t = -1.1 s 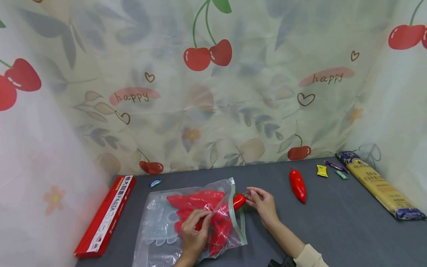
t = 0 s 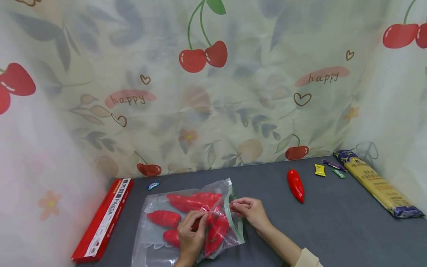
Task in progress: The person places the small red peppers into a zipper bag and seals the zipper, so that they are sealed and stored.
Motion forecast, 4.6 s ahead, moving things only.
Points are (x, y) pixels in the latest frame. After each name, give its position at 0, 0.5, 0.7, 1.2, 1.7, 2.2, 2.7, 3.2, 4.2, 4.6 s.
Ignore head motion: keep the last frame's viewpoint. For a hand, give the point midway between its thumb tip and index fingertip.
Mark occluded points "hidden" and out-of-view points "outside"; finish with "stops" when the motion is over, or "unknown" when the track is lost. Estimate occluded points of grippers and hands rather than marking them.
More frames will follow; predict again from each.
small red pepper: (296, 185) (296, 185) (296, 185) (293, 186) (289, 194) (264, 191) (231, 204) (229, 207) (214, 211) hidden
right hand: (232, 201) (269, 173) (281, 164) (287, 170) (283, 176) (274, 174) (244, 190) (248, 191) (228, 205) (237, 200)

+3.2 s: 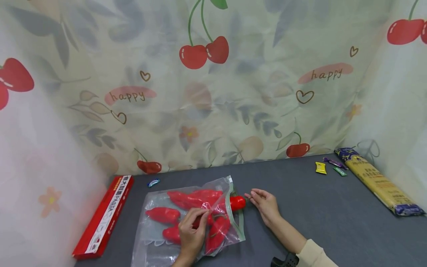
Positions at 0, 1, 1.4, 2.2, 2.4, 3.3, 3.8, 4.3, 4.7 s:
clear zipper bag: (188, 222) (188, 222) (188, 222) (192, 224) (194, 223) (219, 197) (229, 179) (237, 175) (237, 175)
small red pepper: (230, 205) (215, 209) hidden hidden hidden hidden hidden hidden hidden
left hand: (209, 208) (208, 207) (207, 206) (225, 216) (223, 213) (206, 146) (203, 138) (194, 145) (194, 141)
right hand: (249, 189) (229, 202) (238, 198) (229, 199) (232, 198) (236, 161) (247, 138) (246, 133) (230, 133)

